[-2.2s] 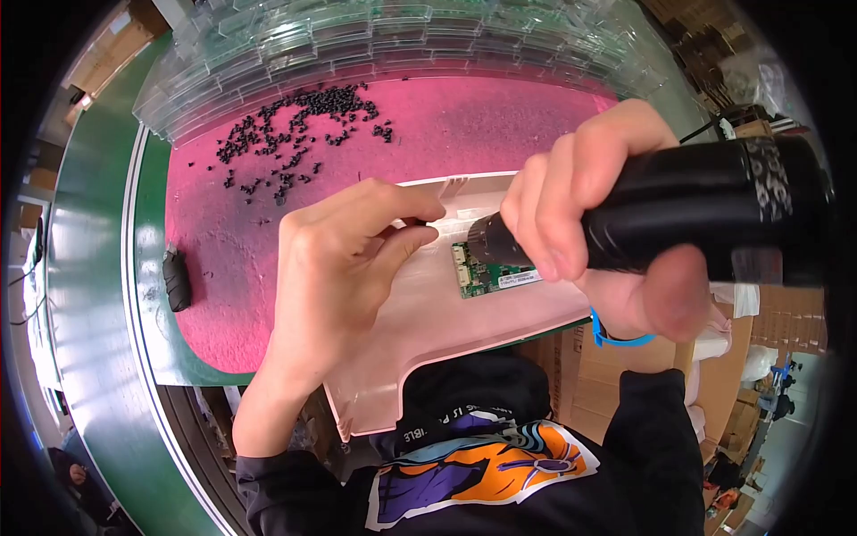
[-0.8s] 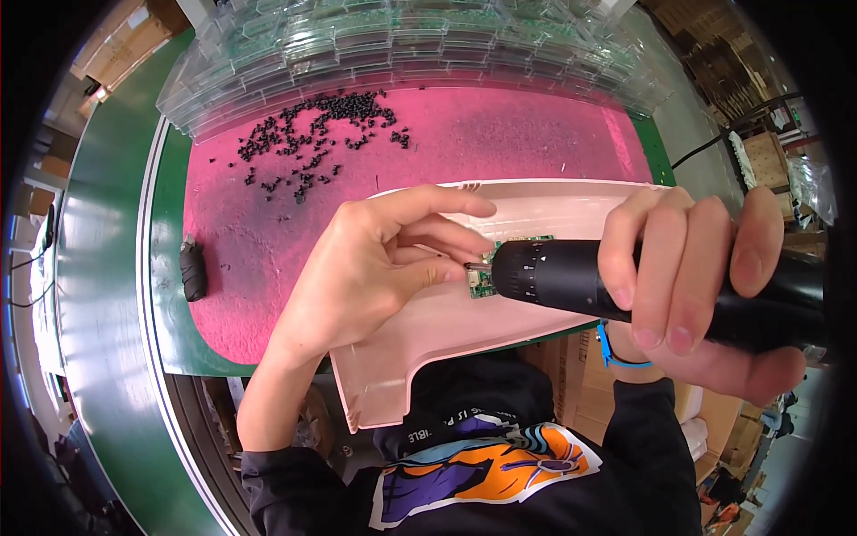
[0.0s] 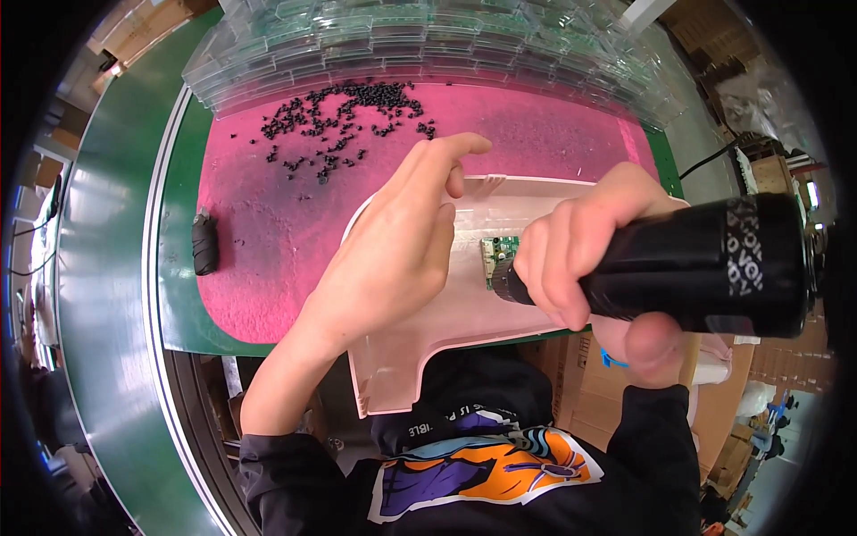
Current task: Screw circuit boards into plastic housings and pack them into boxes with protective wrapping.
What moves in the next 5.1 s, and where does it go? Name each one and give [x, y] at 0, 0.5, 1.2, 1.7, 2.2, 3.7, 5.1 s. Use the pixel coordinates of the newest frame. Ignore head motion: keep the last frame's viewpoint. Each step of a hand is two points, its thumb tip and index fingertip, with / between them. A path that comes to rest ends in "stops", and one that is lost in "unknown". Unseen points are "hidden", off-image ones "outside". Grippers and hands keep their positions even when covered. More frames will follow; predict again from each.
black electric screwdriver: [656, 268] [672, 283] [710, 273] [694, 285] [673, 306] [660, 142] [593, 140]
pink housing with circuit board: [475, 295] [475, 295] [475, 295] [475, 295] [475, 295] [526, 273] hidden
left hand: [442, 213]/[474, 148] [464, 260]/[520, 197] [468, 262]/[500, 218] [483, 277]/[502, 245] [493, 295]/[493, 275] [418, 391]/[433, 386] [91, 332]/[91, 295]
right hand: [651, 361]/[577, 232] [784, 394]/[764, 267] [772, 319]/[720, 239] [782, 315]/[729, 240] [768, 395]/[755, 283] [716, 135]/[700, 131] [756, 328]/[755, 316]

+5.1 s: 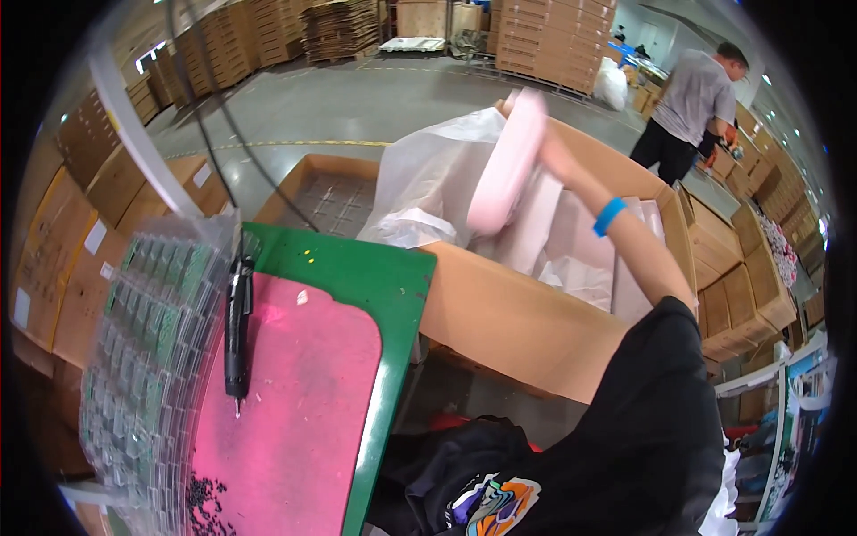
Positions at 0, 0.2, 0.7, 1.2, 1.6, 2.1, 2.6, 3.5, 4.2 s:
pink plastic housing with display cutouts: [509, 161] [499, 83] [348, 406] [322, 447] [339, 446] [340, 447] [321, 467] [330, 440] [330, 440]
green circuit board: hidden hidden hidden hidden [93, 384] [81, 383] outside [318, 478] [312, 467]
right hand: [519, 127]/[508, 121] [577, 34]/[538, 34] [380, 499]/[370, 508] [155, 489]/[143, 494] [103, 384]/[95, 372] [93, 378]/[82, 369] [196, 524]/[158, 528] [349, 454]/[301, 437] [341, 442]/[295, 433]

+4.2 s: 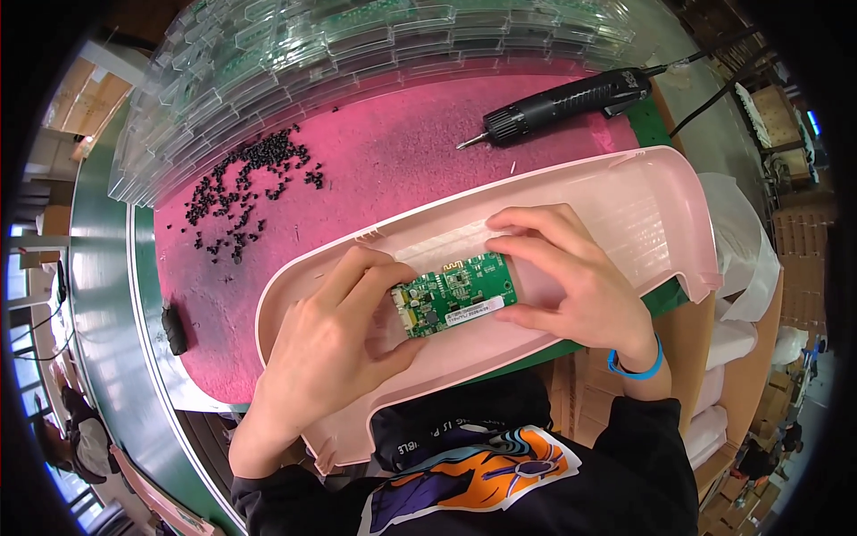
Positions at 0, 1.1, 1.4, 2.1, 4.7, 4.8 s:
black electric screwdriver: [565, 106] [565, 106] [565, 106] [542, 73] [682, 208] [691, 234]
left hand: [409, 344]/[409, 279] [389, 321]/[374, 264] [241, 240]/[228, 220] [255, 230]/[249, 220] [373, 304]/[393, 274] [363, 311]/[377, 280]
right hand: [515, 310]/[499, 250] [544, 285]/[530, 242] [675, 114]/[652, 88] outside [762, 199]/[747, 188] [795, 314]/[748, 193]

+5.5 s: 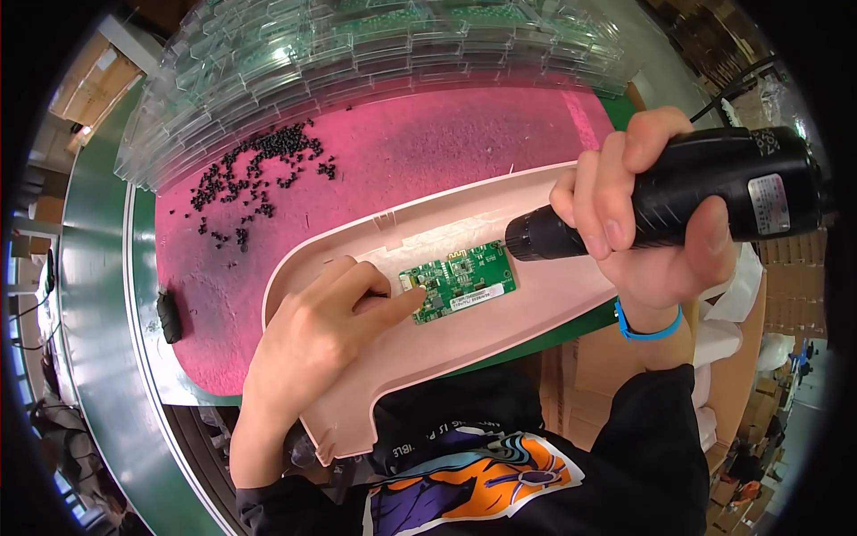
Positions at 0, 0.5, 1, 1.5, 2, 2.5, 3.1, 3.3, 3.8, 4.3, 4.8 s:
black electric screwdriver: [669, 198] [655, 184] [624, 254] [548, 331] [602, 218] [584, 197] [572, 352] [571, 363] [576, 343] [579, 365] [571, 358]
left hand: [376, 325]/[410, 297] [380, 328]/[411, 302] [373, 319]/[407, 292] [381, 317]/[384, 281] [355, 284]/[353, 250] [364, 291]/[362, 247] [390, 330]/[399, 294] [391, 340]/[398, 301] [373, 294]/[386, 259] [386, 309]/[399, 267] [390, 327]/[395, 285]
right hand: [750, 224]/[631, 142] [677, 234]/[555, 146] [773, 382]/[689, 199] outside/[560, 446] [606, 438]/[441, 192] [377, 385]/[372, 200] outside/[581, 419] outside/[526, 478] outside/[461, 359] outside/[446, 372] outside/[516, 384]

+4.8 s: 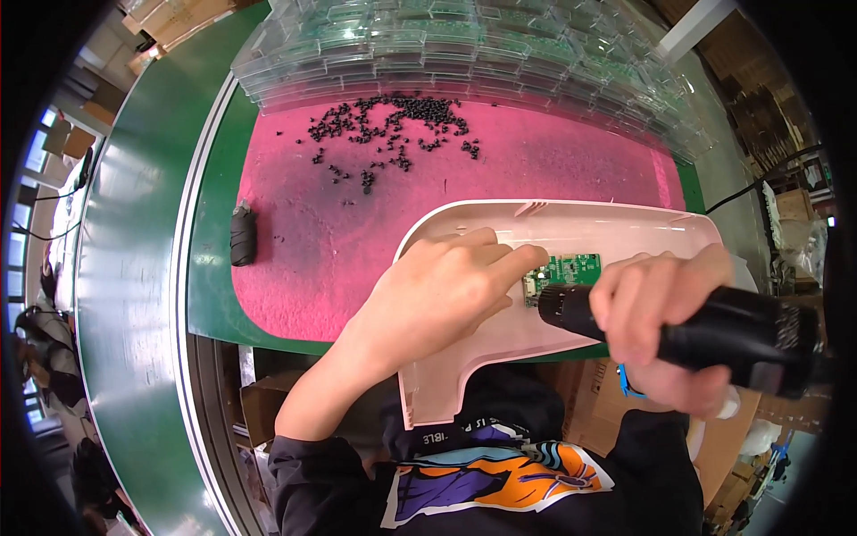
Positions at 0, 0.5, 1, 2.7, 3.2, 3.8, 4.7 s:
black electric screwdriver: [676, 326] [707, 314] [734, 283] [670, 177] stops
pink plastic housing with display cutouts: [542, 281] [542, 281] [542, 281] [179, 273] [80, 280] [146, 105] [107, 51]
green circuit board: [562, 275] [562, 275] [562, 275] [160, 262] [86, 293] [146, 120] [104, 60]
left hand: [503, 299]/[527, 261] [524, 315]/[548, 270] [501, 291]/[518, 260] [195, 468]/[194, 382] [99, 296]/[105, 278] [142, 136]/[145, 149] [240, 292]/[263, 273]
right hand: [714, 420]/[684, 308] [782, 405]/[751, 292] [763, 309]/[715, 249] [698, 365]/[717, 361] [620, 280]/[630, 263] [621, 280]/[630, 264] [621, 280]/[624, 273]

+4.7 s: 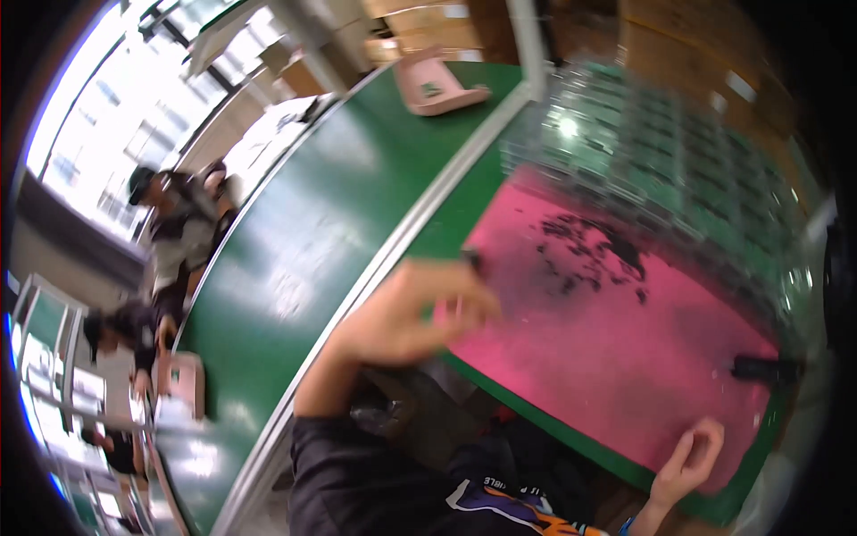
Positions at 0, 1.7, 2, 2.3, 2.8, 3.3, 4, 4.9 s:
white foam wrapping sheet: [770, 496] [770, 496] [770, 496] [770, 496] hidden hidden hidden outside
left hand: [472, 317]/[488, 314] [644, 496]/[652, 488] [671, 498]/[679, 488] unknown

